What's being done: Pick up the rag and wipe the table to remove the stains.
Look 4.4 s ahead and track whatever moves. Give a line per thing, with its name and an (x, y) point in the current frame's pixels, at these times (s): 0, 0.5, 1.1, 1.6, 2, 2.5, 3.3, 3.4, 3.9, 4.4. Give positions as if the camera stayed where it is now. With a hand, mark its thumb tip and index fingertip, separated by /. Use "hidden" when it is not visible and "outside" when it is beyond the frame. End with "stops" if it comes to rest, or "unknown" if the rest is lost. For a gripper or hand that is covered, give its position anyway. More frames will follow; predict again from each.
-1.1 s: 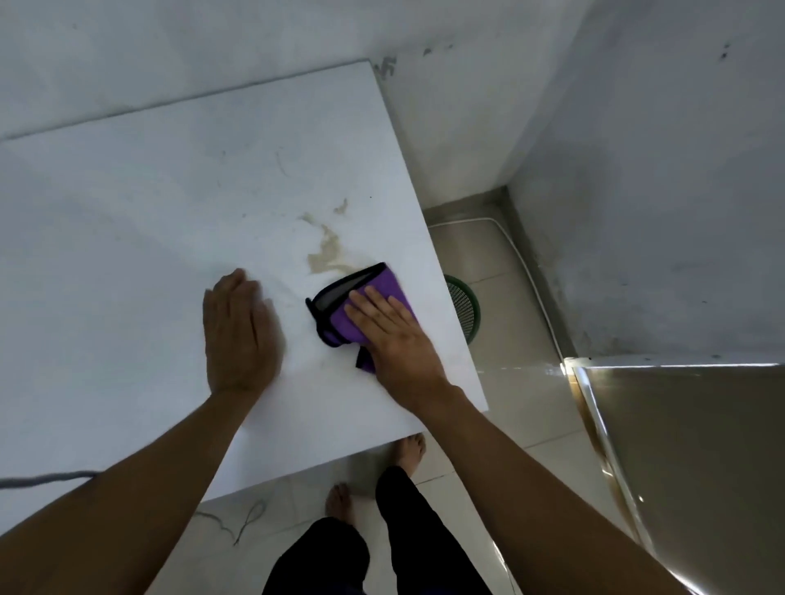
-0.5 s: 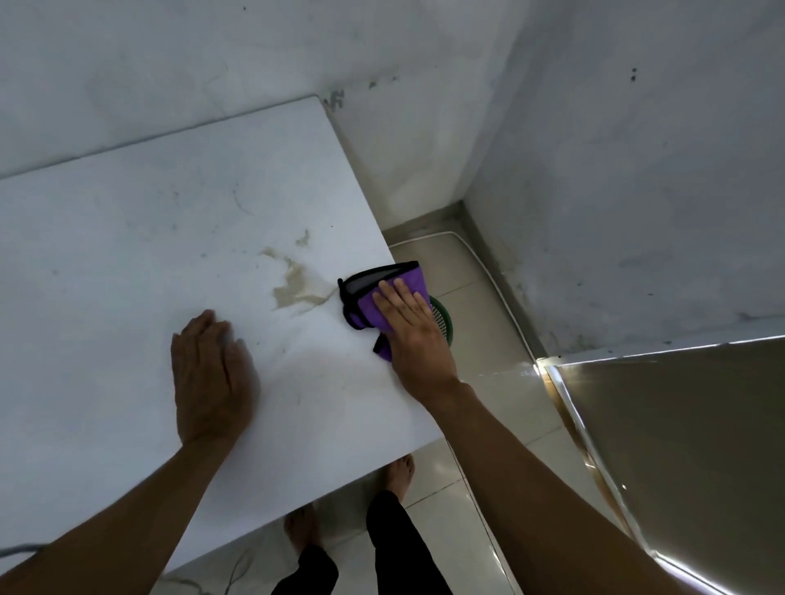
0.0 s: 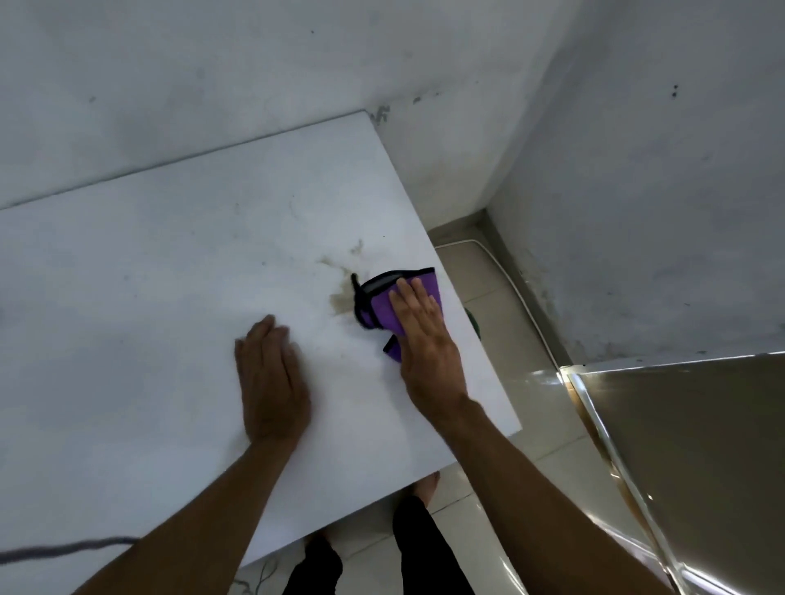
purple rag with black trim: (396, 308) (216, 351) (236, 284) (270, 256) (345, 231) (382, 225) (375, 270) (392, 265) (434, 261) (428, 267)
left hand: (283, 347)/(282, 331) (158, 351)/(157, 320) (163, 343)/(159, 314) (242, 276)/(227, 242) (279, 267)/(275, 237) (277, 266)/(276, 237) (336, 271)/(329, 240) (359, 269)/(347, 236) (362, 262)/(352, 241) (362, 262)/(351, 240)
right hand: (408, 338)/(402, 291) (218, 380)/(206, 342) (238, 317)/(233, 271) (262, 280)/(264, 239) (329, 254)/(350, 214) (369, 248)/(399, 214) (366, 300)/(374, 254) (381, 295)/(389, 252) (435, 289)/(443, 246) (431, 296)/(439, 250)

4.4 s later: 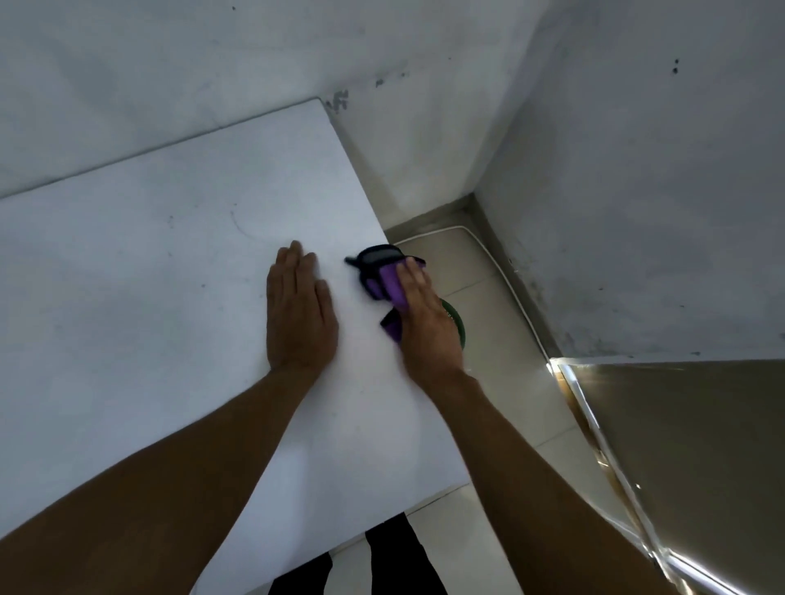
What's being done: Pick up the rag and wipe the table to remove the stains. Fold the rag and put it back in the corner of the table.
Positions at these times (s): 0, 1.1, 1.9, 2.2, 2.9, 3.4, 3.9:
purple rag with black trim: (392, 285) (286, 371) outside outside outside outside outside
left hand: (316, 283)/(305, 256) (248, 386)/(282, 387) outside outside outside outside outside
right hand: (396, 317)/(404, 266) (285, 367)/(270, 355) unknown

